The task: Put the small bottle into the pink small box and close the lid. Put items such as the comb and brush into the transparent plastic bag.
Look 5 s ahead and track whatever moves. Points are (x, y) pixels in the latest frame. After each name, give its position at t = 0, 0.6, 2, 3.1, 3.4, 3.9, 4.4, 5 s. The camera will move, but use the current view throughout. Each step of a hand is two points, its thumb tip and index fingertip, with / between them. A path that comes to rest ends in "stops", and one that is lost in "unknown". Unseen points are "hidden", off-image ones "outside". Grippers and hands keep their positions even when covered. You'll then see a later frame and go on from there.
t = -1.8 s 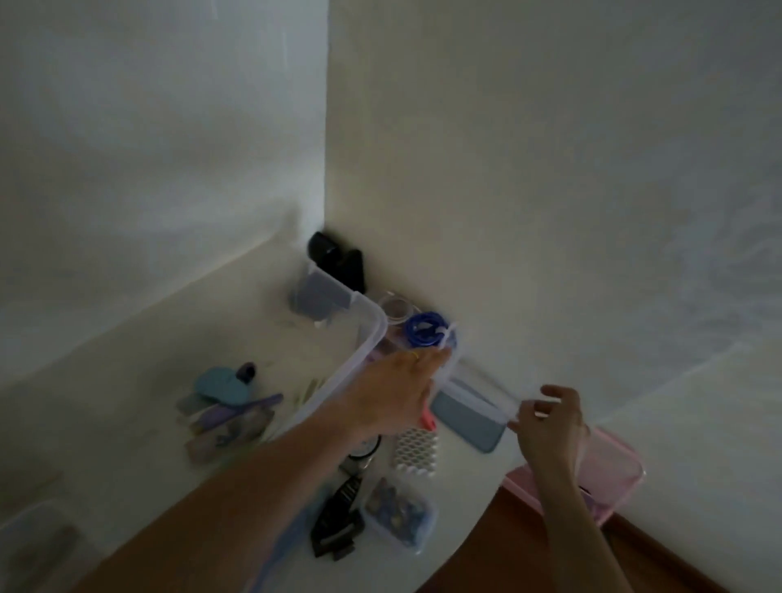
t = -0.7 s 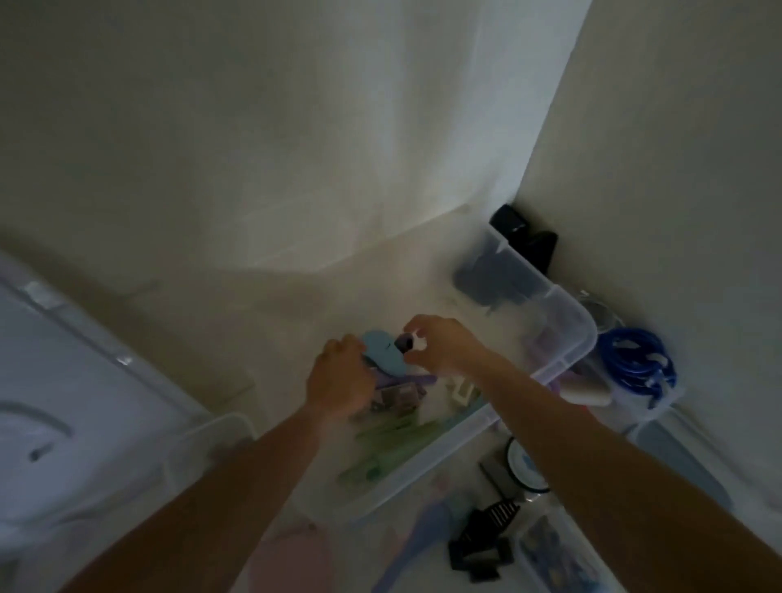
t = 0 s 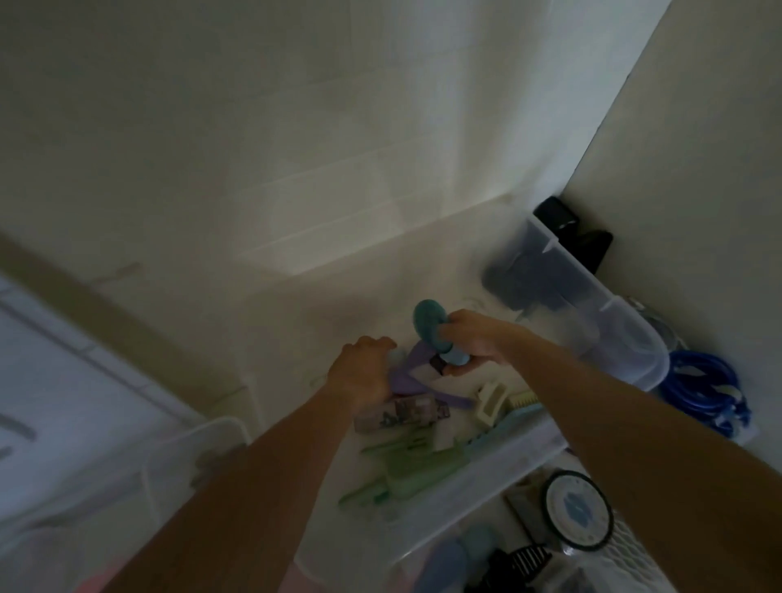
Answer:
light blue rounded case: (437, 330) (468, 334) (620, 367) (731, 513) stops
small dark bottle: (439, 363) (458, 359) outside outside outside outside outside outside
small pink rectangular box: outside outside outside outside outside (297, 577) (312, 561) (310, 571)
bunch of purple and white combs and brushes: (413, 377) (397, 358) (382, 366) stops
left hand: (393, 382)/(390, 348) (395, 372)/(382, 362) (653, 367)/(633, 360) outside outside outside outside outside
right hand: (441, 335)/(442, 343) (473, 339)/(470, 341) outside outside outside outside outside outside

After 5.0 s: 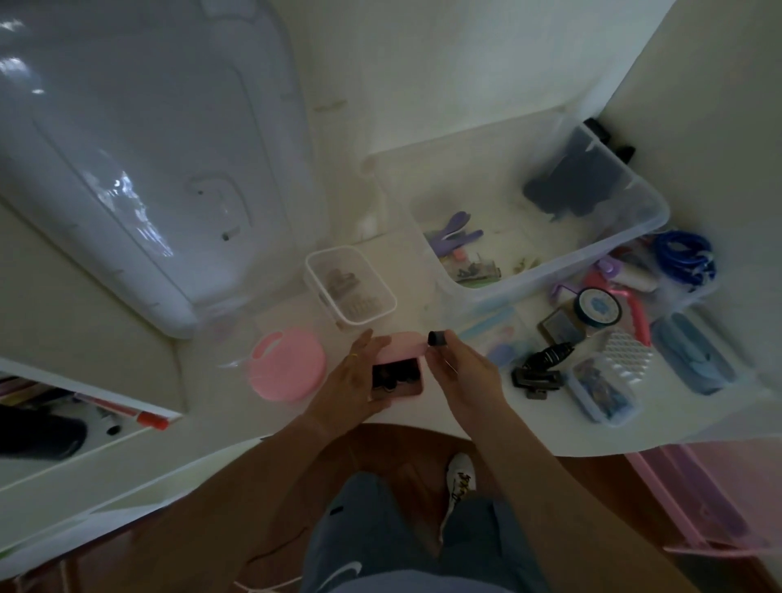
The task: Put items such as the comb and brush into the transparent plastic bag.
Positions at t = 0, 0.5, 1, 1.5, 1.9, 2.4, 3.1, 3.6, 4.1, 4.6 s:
small dark bottle: (436, 339) (415, 378) (411, 377) hidden hidden hidden hidden hidden hidden hidden
bunch of purple and white combs and brushes: (451, 236) (451, 236) (451, 236) (451, 236) (451, 236) (449, 234) (440, 233) (432, 209) (427, 203) (427, 203)
small gray comb: hidden hidden hidden hidden hidden hidden (459, 235) (450, 234) (451, 239) (442, 240)
small yellow object: hidden hidden hidden hidden hidden hidden hidden (451, 251) (451, 251) (537, 254)
left hand: (391, 402)/(383, 338) (396, 399)/(388, 327) (395, 400)/(388, 333) (419, 345)/(403, 346) (477, 199)/(467, 198) (459, 224)/(439, 216) (450, 237)/(440, 231) (438, 207)/(429, 201) (434, 208)/(430, 195) (441, 210)/(428, 205)
right hand: (447, 336)/(436, 338) (412, 386)/(418, 376) (416, 386)/(413, 390) (467, 335)/(473, 338) (486, 229)/(487, 224) (462, 243)/(471, 238) (490, 248)/(501, 244) (465, 231)/(455, 214) (465, 235)/(462, 226) (450, 249)/(452, 244)

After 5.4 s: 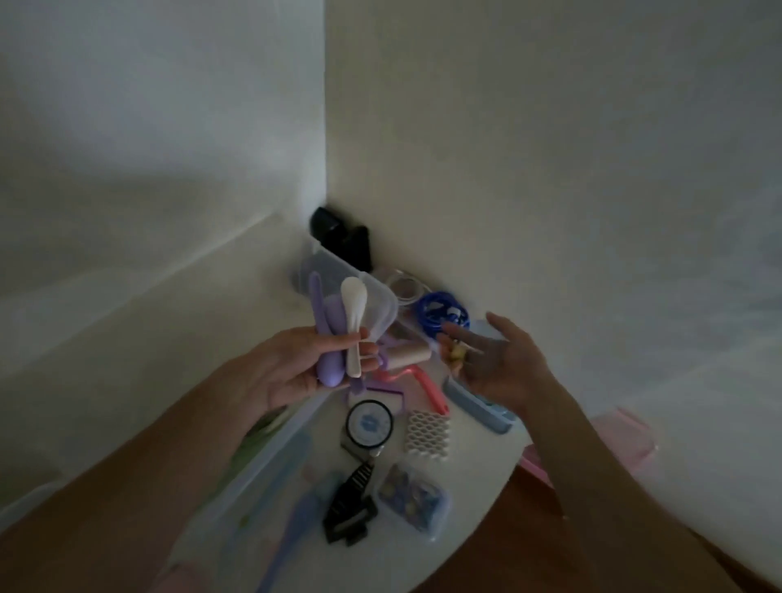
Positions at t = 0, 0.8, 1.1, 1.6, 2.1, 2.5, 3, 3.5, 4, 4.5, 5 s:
bunch of purple and white combs and brushes: (337, 333) (391, 329) (396, 337) (388, 415) (349, 494) (343, 556) (347, 553) (349, 495) (219, 447) (210, 385) (207, 391)
transparent plastic bag with blue zipper: (281, 489) (281, 489) (281, 489) (281, 489) (286, 490) (290, 490) (299, 489) (289, 496) (229, 463) (182, 434) (167, 457)
left hand: (358, 343)/(369, 343) (416, 337)/(415, 340) (420, 350)/(419, 350) (409, 444)/(412, 449) outside (237, 558)/(214, 521) (272, 551)/(258, 540) (233, 554)/(231, 553) (160, 508)/(154, 501) (16, 496)/(31, 473) outside
right hand: (482, 315)/(444, 331) (491, 391)/(488, 380) (477, 346)/(472, 347) (389, 408)/(374, 406) (335, 493)/(325, 495) (320, 549)/(315, 589) (322, 550)/(315, 583) (314, 492)/(317, 528) (150, 512)/(161, 485) (139, 454)/(141, 440) (138, 461)/(143, 460)

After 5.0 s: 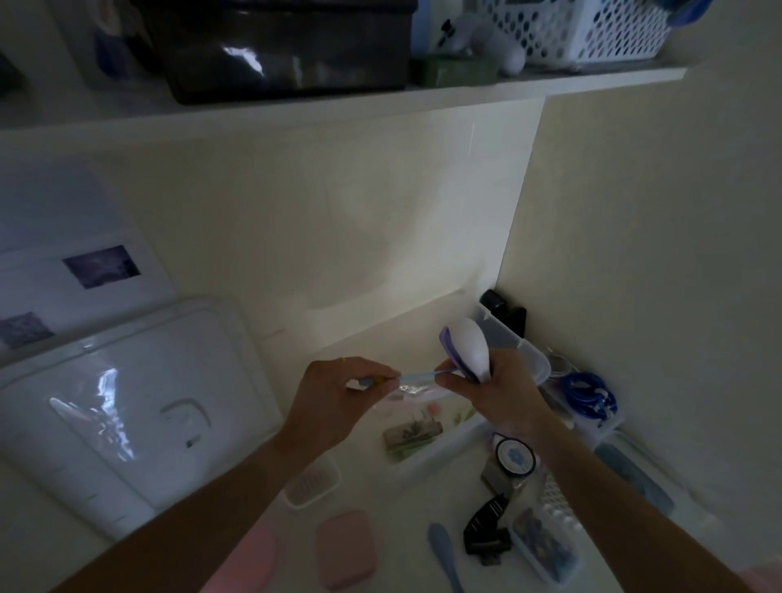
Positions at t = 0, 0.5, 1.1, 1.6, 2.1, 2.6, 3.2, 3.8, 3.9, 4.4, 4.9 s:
bunch of purple and white combs and brushes: (468, 356) (442, 355) (416, 355) (448, 350) (419, 351) (381, 343) (435, 344) (455, 339) (431, 364) (383, 424) (389, 417)
transparent plastic bag with blue zipper: (413, 402) (400, 401) (382, 402) (383, 393) (374, 405) (367, 401) (370, 389) (387, 393) (378, 395) (379, 395) (378, 380)
left hand: (395, 380)/(397, 374) (387, 382)/(389, 381) (384, 379)/(379, 373) (353, 367)/(352, 358) (374, 373)/(375, 364) (355, 367)/(364, 358) (322, 353)/(328, 349) (338, 377)/(340, 376) (344, 381)/(343, 375) (329, 375)/(325, 368) (335, 409)/(348, 367)
right hand: (438, 376)/(444, 374) (414, 372)/(420, 368) (383, 371)/(399, 350) (418, 365)/(424, 363) (392, 365)/(396, 356) (351, 355)/(359, 345) (409, 370)/(417, 363) (425, 360)/(440, 350) (403, 379)/(410, 357) (395, 406)/(391, 407) (360, 404)/(365, 413)

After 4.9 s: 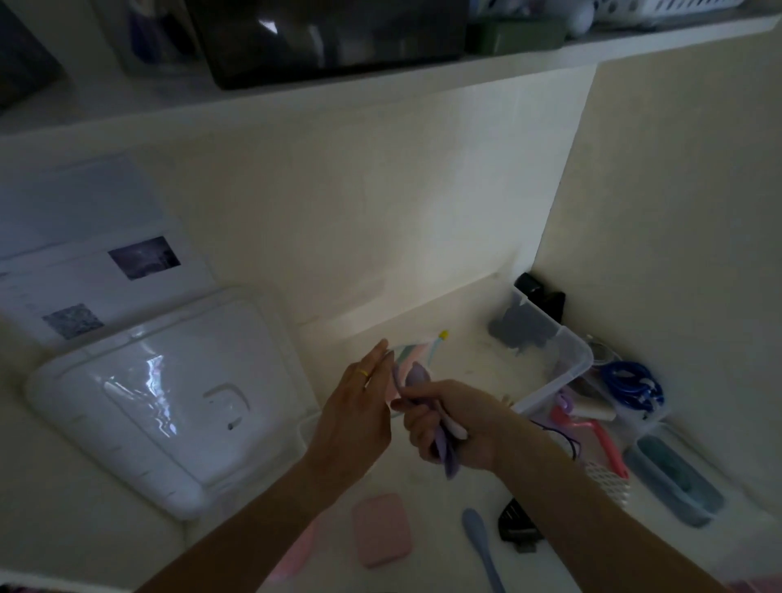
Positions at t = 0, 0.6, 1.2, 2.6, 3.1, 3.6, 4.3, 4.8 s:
bunch of purple and white combs and brushes: (431, 412) (412, 394) (416, 404) (427, 534) (426, 555) (402, 501) (372, 472) (417, 473)
transparent plastic bag with blue zipper: (413, 369) (420, 373) (420, 392) (426, 525) (425, 544) (412, 482) (374, 449) (412, 472)
blue baby brush: (481, 544) (481, 544) (481, 544) (481, 544) (478, 533) (437, 507) (376, 444) (407, 472)
left hand: (375, 401)/(386, 358) (395, 428)/(397, 370) (416, 424)/(396, 369) (406, 471)/(428, 483) (402, 491)/(422, 496) (406, 453)/(417, 448) (364, 439)/(381, 434) (397, 486)/(378, 446)
right hand: (400, 397)/(406, 407) (414, 383)/(412, 371) (402, 374)/(427, 386) (491, 514)/(489, 515) (494, 551)/(493, 539) (453, 517)/(441, 496) (404, 482)/(398, 461) (466, 484)/(460, 476)

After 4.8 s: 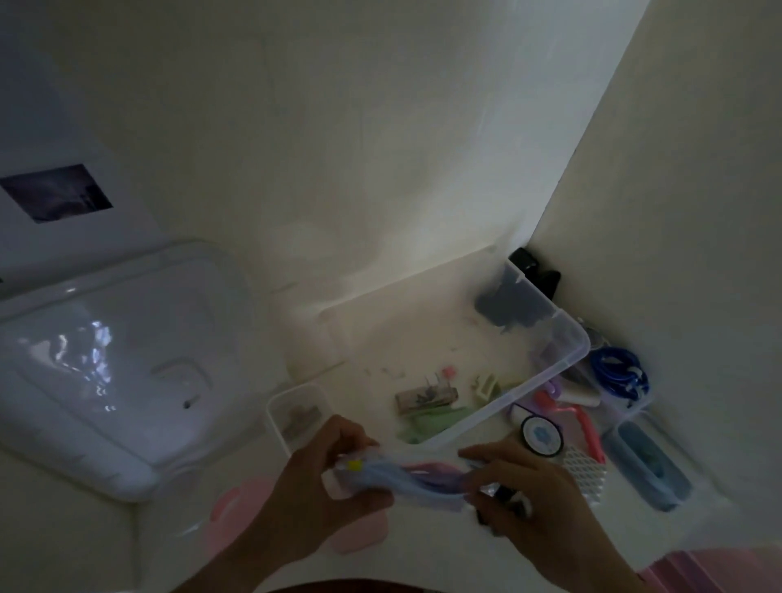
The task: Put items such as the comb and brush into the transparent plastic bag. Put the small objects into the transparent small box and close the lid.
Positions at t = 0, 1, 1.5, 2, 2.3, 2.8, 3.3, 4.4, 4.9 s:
bunch of purple and white combs and brushes: (413, 481) (450, 458) (443, 440) (436, 423) (444, 441) (428, 500) (420, 493) (436, 483) (436, 483)
transparent plastic bag with blue zipper: (407, 479) (453, 457) (449, 454) (436, 422) (445, 437) (426, 498) (418, 489) (434, 481) (434, 481)
small green dustpan: (434, 422) (434, 422) (434, 422) (434, 422) (434, 422) (434, 422) (434, 422) (426, 392) (410, 360)
left hand: (389, 495)/(367, 446) (405, 453)/(416, 431) (425, 440)/(432, 427) (390, 415)/(402, 400) (383, 439)/(402, 423) (389, 501)/(390, 508) (381, 510)/(377, 479) (400, 405)/(409, 407) (418, 437)/(430, 424)
right hand: (470, 495)/(465, 488) (494, 449)/(494, 436) (420, 438)/(414, 427) (473, 407)/(474, 406) (512, 422)/(508, 399) (461, 464)/(452, 467) (450, 485)/(444, 462) (464, 380)/(442, 390) (455, 409)/(441, 412)

